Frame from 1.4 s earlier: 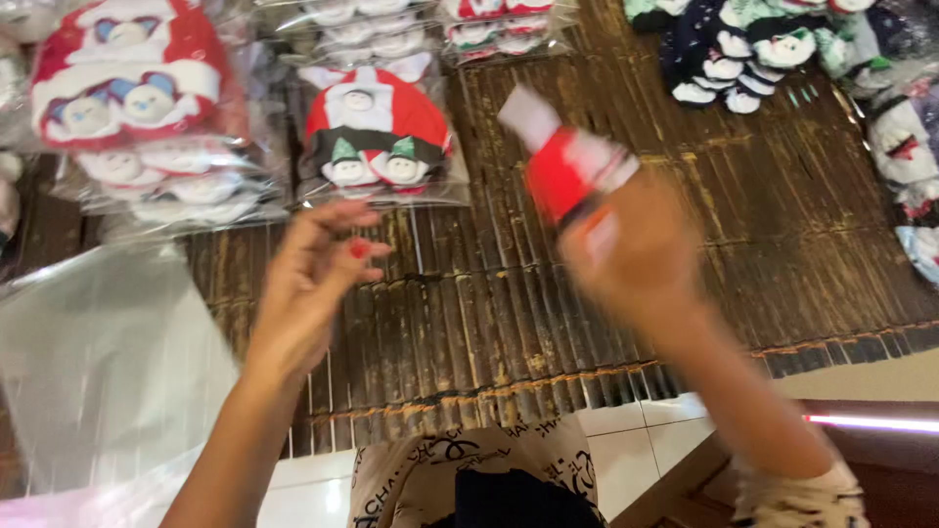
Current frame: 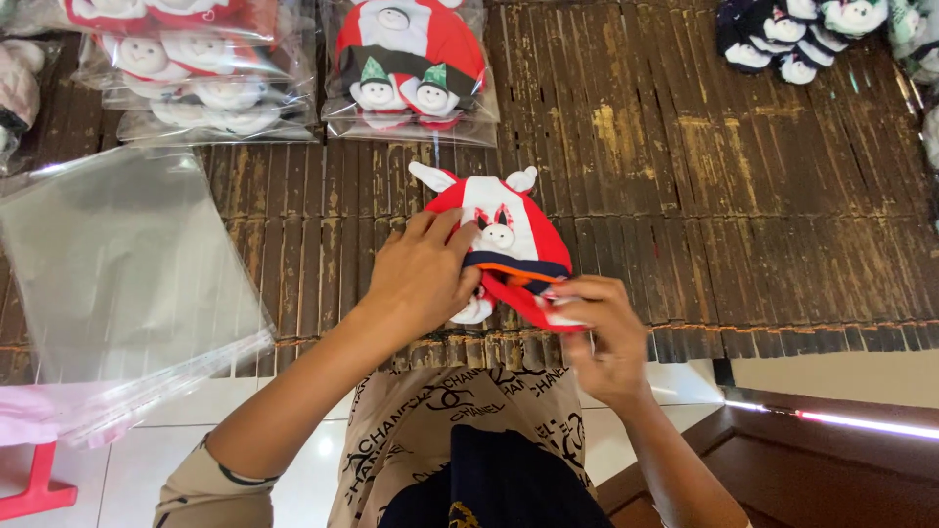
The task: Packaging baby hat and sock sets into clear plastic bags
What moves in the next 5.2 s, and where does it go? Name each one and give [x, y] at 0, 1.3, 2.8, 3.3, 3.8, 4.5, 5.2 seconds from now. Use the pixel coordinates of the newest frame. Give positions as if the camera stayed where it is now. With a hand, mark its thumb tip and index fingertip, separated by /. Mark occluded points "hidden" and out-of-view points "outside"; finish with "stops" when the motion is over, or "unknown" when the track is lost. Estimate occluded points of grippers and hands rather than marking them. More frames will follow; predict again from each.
red and white baby hat with ears: [496, 235] [492, 224] [464, 231] [463, 261] [471, 251] [477, 241] [461, 215]
red baby sock with bunny face: [540, 305] [632, 249] stops
red baby sock with bunny face: [472, 307] [493, 295] [569, 203] [569, 203] [569, 203] [587, 241] [512, 269]
left hand: [468, 269]/[469, 229] [440, 260]/[460, 243] [413, 266]/[435, 256] [403, 238]/[383, 222] [431, 215]/[417, 211] [466, 327]/[465, 280] [450, 239]/[462, 235]
right hand: [562, 323]/[549, 318] [500, 311]/[500, 283] [536, 253]/[511, 237] [525, 220]/[532, 228] [508, 177]/[518, 179] [591, 290]/[591, 224] [503, 310]/[522, 288]

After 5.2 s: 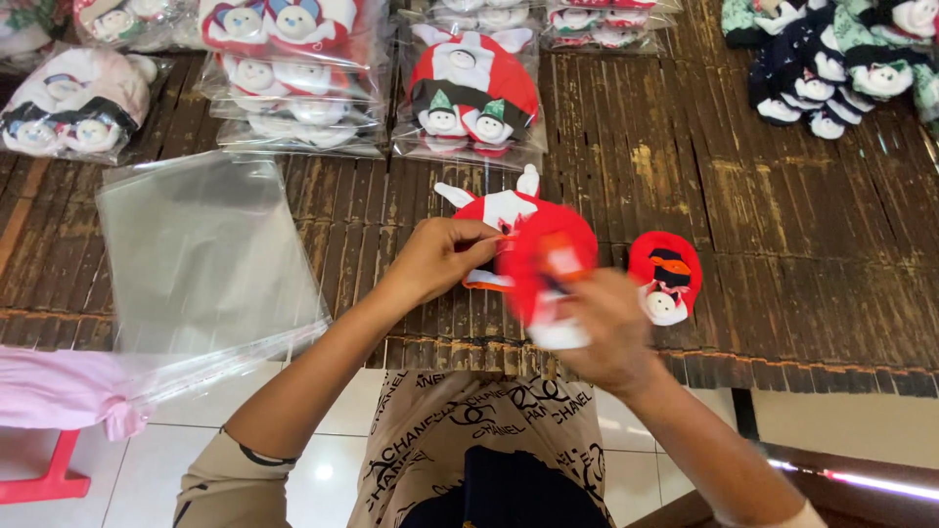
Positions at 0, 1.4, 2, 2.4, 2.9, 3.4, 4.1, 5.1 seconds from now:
red baby sock with bunny face: [665, 277] [665, 277] [665, 277] [665, 277] [665, 277] [665, 277] [665, 277] [551, 305]
red baby sock with bunny face: [550, 279] [495, 287] [492, 293] [494, 289] [486, 292] [484, 294] hidden [514, 321]
left hand: [494, 248]/[505, 245] [474, 269]/[490, 257] [453, 296]/[475, 283] [479, 285]/[477, 276] [460, 275]/[467, 266] [468, 283]/[465, 283] [525, 307]/[536, 279] [533, 259]/[535, 257]
right hand: [539, 316]/[559, 297] [499, 304]/[501, 277] [515, 280]/[504, 266] [521, 293]/[511, 272] [501, 271]/[503, 262] [497, 289]/[500, 280] [683, 284]/[679, 262] [546, 338]/[527, 321]

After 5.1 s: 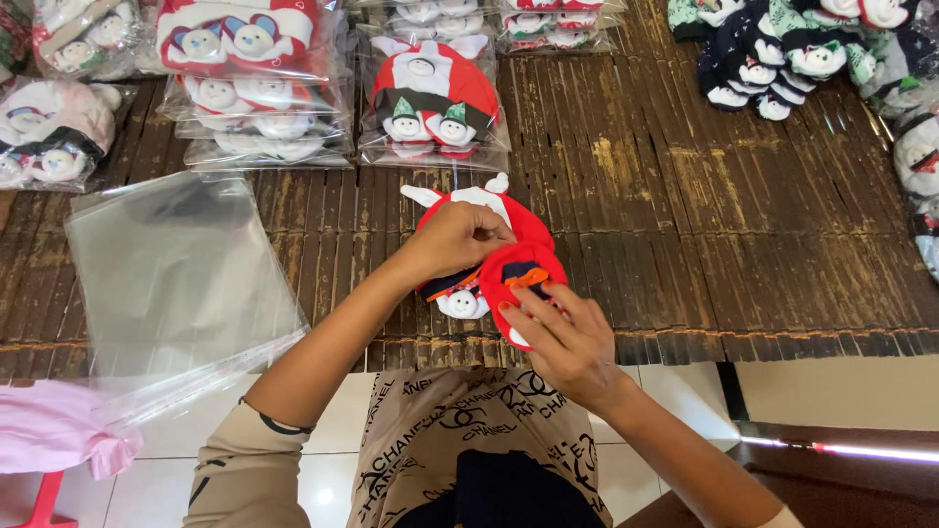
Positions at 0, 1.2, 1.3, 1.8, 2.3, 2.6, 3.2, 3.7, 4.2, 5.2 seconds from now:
red baby sock with bunny face: [461, 301] [461, 301] [461, 301] [461, 301] [461, 301] [461, 301] [461, 301] [461, 301] [470, 273] [469, 287]
left hand: [506, 249]/[508, 247] [511, 269]/[517, 259] [508, 263]/[520, 255] [508, 279]/[511, 269] [499, 280]/[502, 279] [508, 269]/[513, 252] [508, 271]/[519, 266] [505, 253]/[505, 247] [475, 270]/[478, 261] [438, 290]/[457, 275]
right hand: [524, 323]/[502, 307] [583, 281]/[557, 275] [551, 285]/[542, 274] [540, 281]/[540, 271] [538, 276]/[533, 260] [538, 265]/[544, 254] [545, 270]/[538, 266] [541, 248]/[538, 244] [527, 275]/[512, 267] [491, 311]/[486, 284]

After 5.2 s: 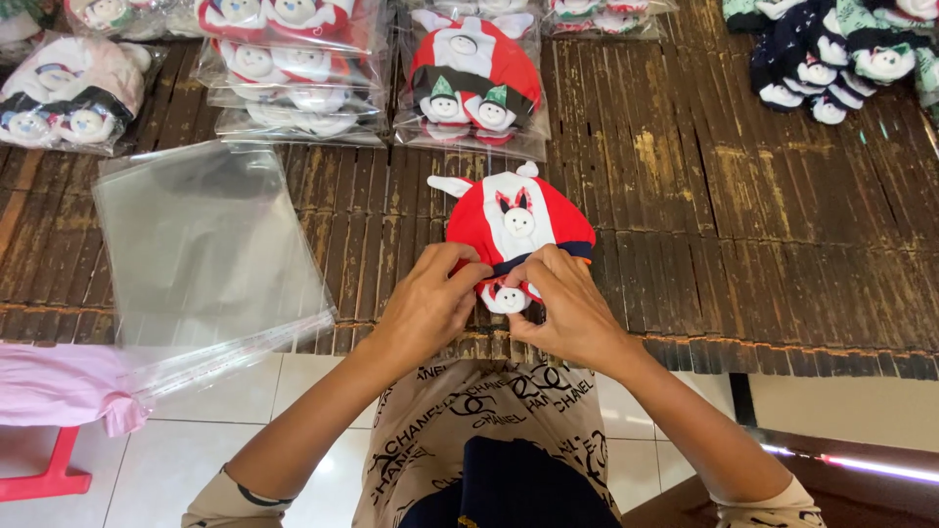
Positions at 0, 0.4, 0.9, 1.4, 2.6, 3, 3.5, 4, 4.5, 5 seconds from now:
clear plastic bag: [213, 261] [213, 261] [213, 261] [213, 261] [213, 261] [208, 254] [218, 248] [266, 244] [447, 247] [590, 131]
stack of clear plastic bags: [213, 264] [213, 264] [213, 264] [213, 264] [213, 264] [213, 264] [217, 251] [251, 273] stops
left hand: [464, 289]/[486, 276] [483, 311]/[482, 291] [481, 300]/[481, 299] [486, 288]/[485, 284] [506, 253]/[516, 239] [304, 357]/[298, 305] [280, 298]/[296, 285] [305, 163]/[293, 122] [494, 263]/[486, 264] [552, 192]/[536, 179]
right hand: [516, 314]/[514, 286] [537, 292]/[529, 282] [524, 306]/[516, 294] [531, 261]/[525, 260] [574, 259]/[580, 253] [613, 233]/[611, 229] [603, 246]/[596, 236] [491, 282]/[461, 243] [513, 241]/[510, 234] [737, 102]/[754, 96]

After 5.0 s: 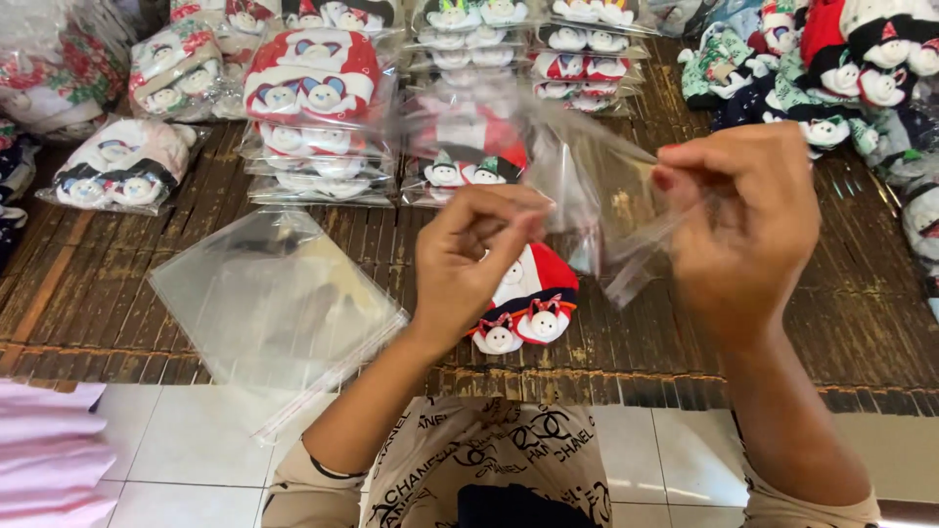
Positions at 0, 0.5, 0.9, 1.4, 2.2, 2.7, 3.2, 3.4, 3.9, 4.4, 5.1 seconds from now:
red and white baby hat with ears: [525, 279] [525, 279] [525, 279] [525, 279] [500, 277] [620, 287] [771, 316] [771, 340] [688, 383] [630, 357] [625, 347]
red baby sock with bunny face: [543, 320] [543, 320] [543, 320] [543, 320] [533, 331] [646, 356] [792, 405] [783, 431] [738, 450] [688, 408] [681, 394]
red baby sock with bunny face: [497, 334] [497, 334] [497, 334] [497, 334] [487, 343] [590, 355] [720, 394] [720, 438] [681, 484] [634, 430] [631, 417]
clear plastic bag: [550, 176] [418, 263] [426, 252] [431, 250] [467, 236] [571, 217] [567, 259] [591, 275] [568, 251] [549, 252] [524, 262]
left hand: [534, 229]/[520, 218] [446, 323]/[386, 345] [498, 388]/[462, 347] [370, 294]/[377, 286] [456, 314]/[455, 302] [500, 256]/[508, 260] [561, 334]/[567, 318] [585, 302]/[609, 285] [594, 315]/[595, 313] [573, 303]/[586, 300] [573, 298]/[582, 302]
right hand: [666, 157]/[675, 153] [469, 319]/[458, 304] [468, 388]/[452, 329] [573, 251]/[567, 250] [499, 298]/[511, 278] [641, 320]/[641, 285] [800, 356]/[793, 313] [800, 378]/[786, 329] [731, 394]/[688, 345] [656, 357]/[642, 330] [647, 345]/[637, 317]

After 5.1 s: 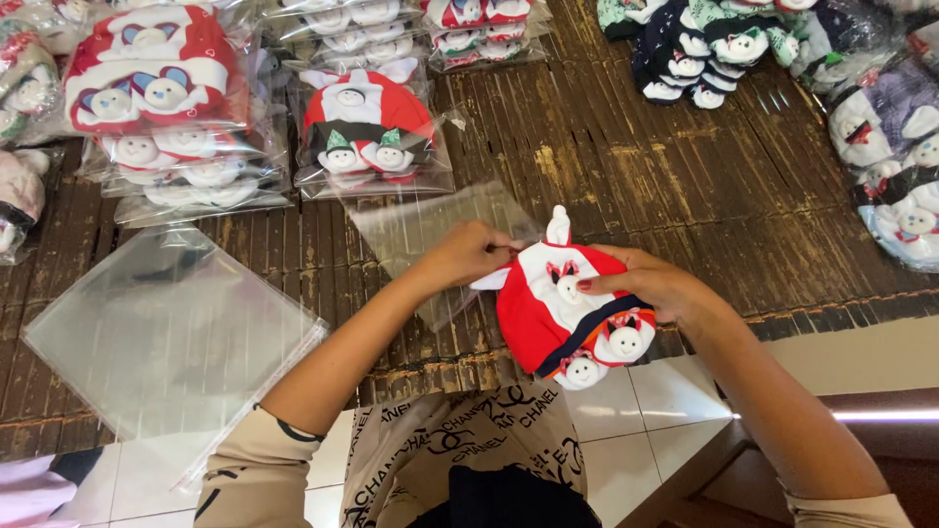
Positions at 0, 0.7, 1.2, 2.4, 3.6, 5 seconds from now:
red and white baby hat with ears: [563, 301] [552, 299] [533, 309] [565, 318] [548, 285] [545, 276]
red baby sock with bunny face: [625, 337] [599, 349] [594, 346] [617, 353] [584, 343] [581, 337]
red baby sock with bunny face: [580, 370] [545, 372] [549, 382] [582, 396] [532, 358] [523, 347]
clear plastic bag: [437, 235] [421, 218] [440, 182] [462, 218] [516, 208] [538, 224]
left hand: [505, 259]/[518, 260] [509, 252]/[517, 229] [527, 245]/[533, 231] [524, 244]/[537, 239] [465, 228]/[470, 206] [497, 305]/[503, 256]
right hand: [588, 292]/[576, 264] [571, 287]/[563, 261] [553, 299]/[539, 270] [578, 298]/[566, 276] [576, 280]/[574, 247] [596, 240]/[602, 234]

